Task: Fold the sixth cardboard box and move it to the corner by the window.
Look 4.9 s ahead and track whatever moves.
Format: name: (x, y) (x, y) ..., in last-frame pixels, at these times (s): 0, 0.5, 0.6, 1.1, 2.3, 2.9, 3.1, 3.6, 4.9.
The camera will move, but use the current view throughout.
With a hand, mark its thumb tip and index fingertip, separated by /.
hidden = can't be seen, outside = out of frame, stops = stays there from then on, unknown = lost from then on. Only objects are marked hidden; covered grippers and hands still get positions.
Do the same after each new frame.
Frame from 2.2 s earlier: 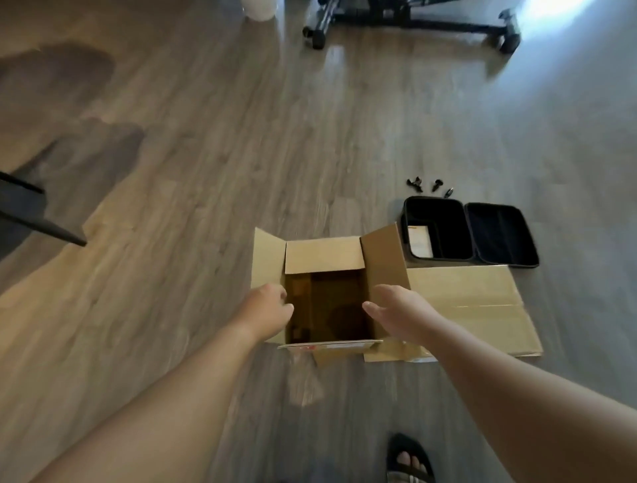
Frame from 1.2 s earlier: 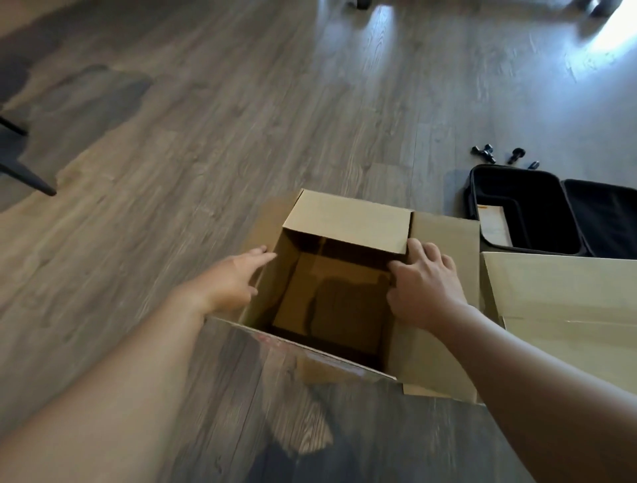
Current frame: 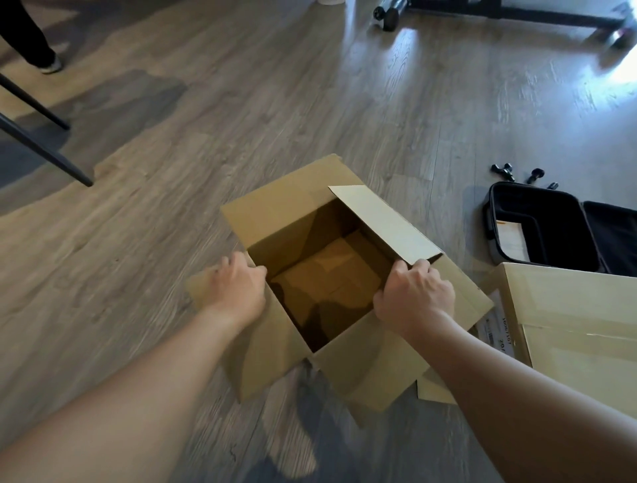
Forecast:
cardboard box with black stamp: (326, 279) (324, 275) (324, 272) (323, 274) (173, 293) (159, 310) stops
flat cardboard insert sheets: (389, 374) (389, 374) (389, 374) (389, 374) (389, 374) (389, 374) (307, 310) (301, 319) (322, 307)
left hand: (261, 280)/(261, 282) (270, 308)/(264, 292) (253, 301)/(255, 277) (247, 304)/(247, 269) (176, 299)/(174, 298) (320, 345)/(316, 329) (306, 346)/(294, 339) (276, 363)/(264, 366) (280, 364)/(263, 349)
right hand: (387, 285)/(400, 280) (377, 283)/(400, 252) (379, 283)/(400, 249) (402, 288)/(399, 256) (292, 280)/(295, 262) (352, 311)/(355, 300) (346, 318)/(342, 302) (333, 336)/(330, 325) (360, 295)/(364, 296)

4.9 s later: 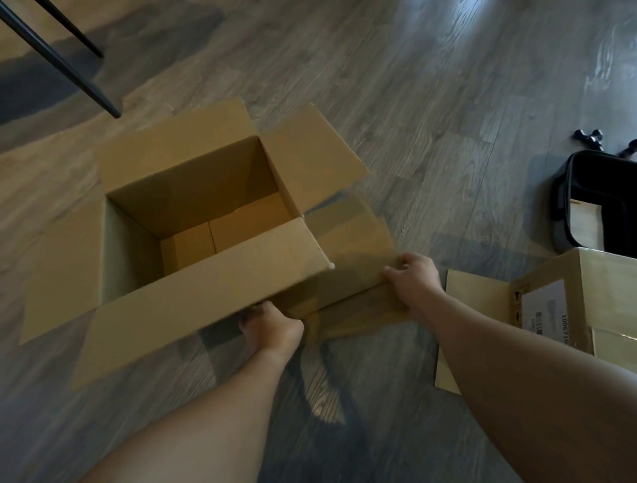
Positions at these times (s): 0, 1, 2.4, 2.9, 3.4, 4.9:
cardboard box with black stamp: (199, 229) (199, 229) (199, 229) (199, 229) (199, 229) (349, 198)
flat cardboard insert sheets: (338, 269) (513, 225) (166, 212) (207, 189) (207, 212) hidden
left hand: (286, 325)/(272, 306) (411, 235)/(412, 234) (130, 274)/(131, 261) (170, 256)/(170, 256) (164, 263)/(171, 269) (267, 177)/(238, 151)
right hand: (385, 264)/(391, 265) (565, 273)/(578, 273) (248, 259)/(262, 191) (290, 239)/(300, 217) (295, 231)/(315, 237) (436, 188)/(468, 144)

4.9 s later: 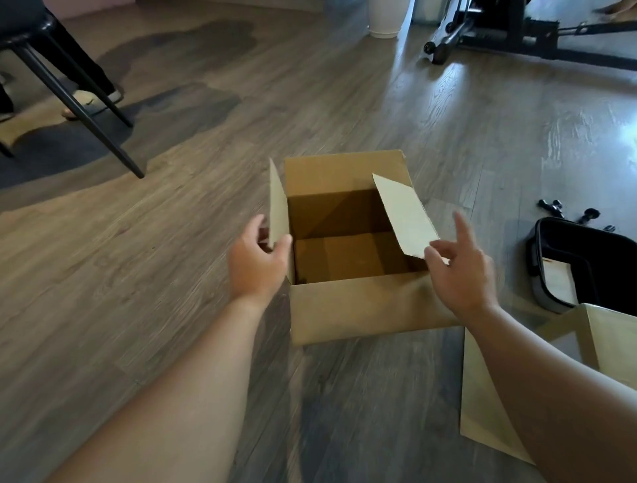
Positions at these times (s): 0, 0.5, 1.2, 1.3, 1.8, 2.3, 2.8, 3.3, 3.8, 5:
cardboard box with black stamp: (353, 254) (366, 251) (371, 243) (373, 247) (411, 266) (415, 272) (419, 274) (365, 233) hidden hidden
left hand: (289, 236)/(264, 214) (276, 291)/(304, 268) (293, 263)/(288, 251) (294, 270)/(282, 242) (314, 292)/(315, 259) (328, 282)/(322, 256) (334, 277)/(339, 240) (301, 256)/(283, 224) unknown
right hand: (428, 247)/(451, 214) (465, 282)/(435, 266) (434, 268)/(445, 257) (433, 275)/(443, 256) (447, 263)/(473, 252) (451, 264)/(466, 241) (440, 287)/(455, 272) (396, 252)/(408, 240) outside unknown

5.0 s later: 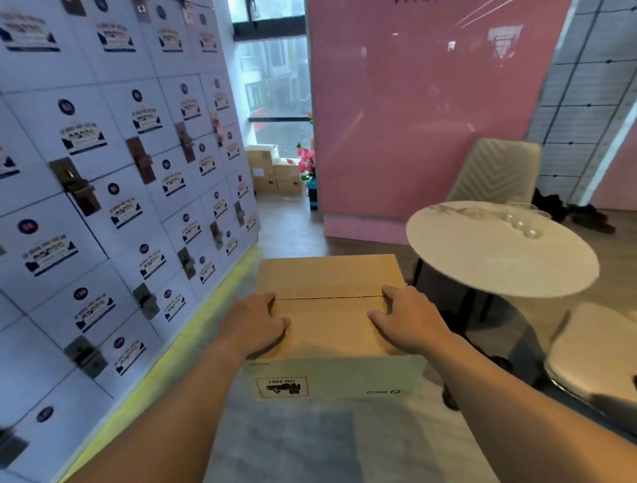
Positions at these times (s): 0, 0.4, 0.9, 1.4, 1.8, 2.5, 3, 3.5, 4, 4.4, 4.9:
cardboard box with black stamp: (330, 321) (297, 250) (286, 201) (284, 171) (278, 157) (277, 141) (277, 139) (284, 142) (291, 160) (292, 167) (294, 169)
left hand: (292, 315)/(282, 303) (267, 223)/(258, 219) (263, 169)/(258, 165) (267, 145)/(262, 143) (262, 133)/(257, 132) (264, 120)/(261, 120) (263, 120)/(262, 119) (270, 124)/(271, 123) (277, 140)/(279, 140) (278, 148)/(280, 147) (282, 138)/(281, 140)
right hand: (367, 308)/(381, 298) (316, 222)/(326, 219) (296, 170)/(303, 170) (291, 143)/(297, 143) (282, 133)/(287, 133) (281, 119)/(285, 119) (279, 118)/(283, 118) (286, 122)/(289, 122) (292, 141)/(296, 140) (293, 148)/(297, 147) (294, 139)/(298, 141)

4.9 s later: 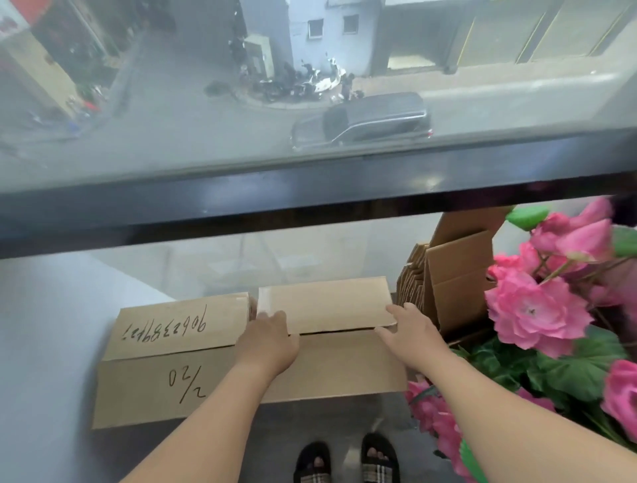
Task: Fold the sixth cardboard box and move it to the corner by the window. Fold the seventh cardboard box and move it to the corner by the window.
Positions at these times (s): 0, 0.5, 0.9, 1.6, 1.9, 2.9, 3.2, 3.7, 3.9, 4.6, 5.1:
left hand: (295, 329)/(286, 321) (452, 314)/(418, 278) outside unknown
right hand: (378, 327)/(387, 309) (551, 359)/(563, 340) unknown

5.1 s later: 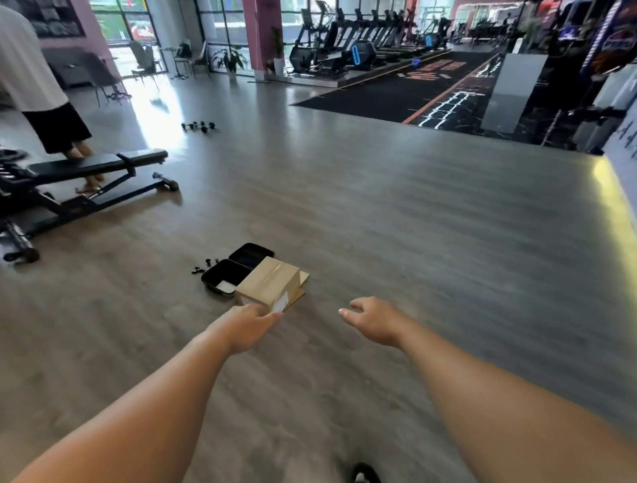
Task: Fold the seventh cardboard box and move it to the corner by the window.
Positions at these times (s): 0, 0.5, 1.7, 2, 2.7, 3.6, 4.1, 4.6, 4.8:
cardboard box with white label and handwritten 11/20: (270, 285) (270, 285) (270, 285) (267, 289) (282, 258) (301, 247) (305, 260) stops
left hand: (281, 310)/(270, 321) (270, 227)/(264, 243) (256, 286)/(254, 294) (256, 290)/(253, 295) (274, 265)/(265, 267) (287, 262)/(285, 259) (286, 274)/(286, 277) (286, 264)/(286, 269) (286, 265)/(285, 268)
right hand: (337, 310)/(350, 302) (303, 217)/(310, 221) (279, 262)/(282, 261) (277, 268)/(281, 266) (297, 249)/(302, 244) (322, 244)/(326, 248) (324, 269)/(328, 267) (323, 253)/(326, 255) (322, 252)/(326, 252)

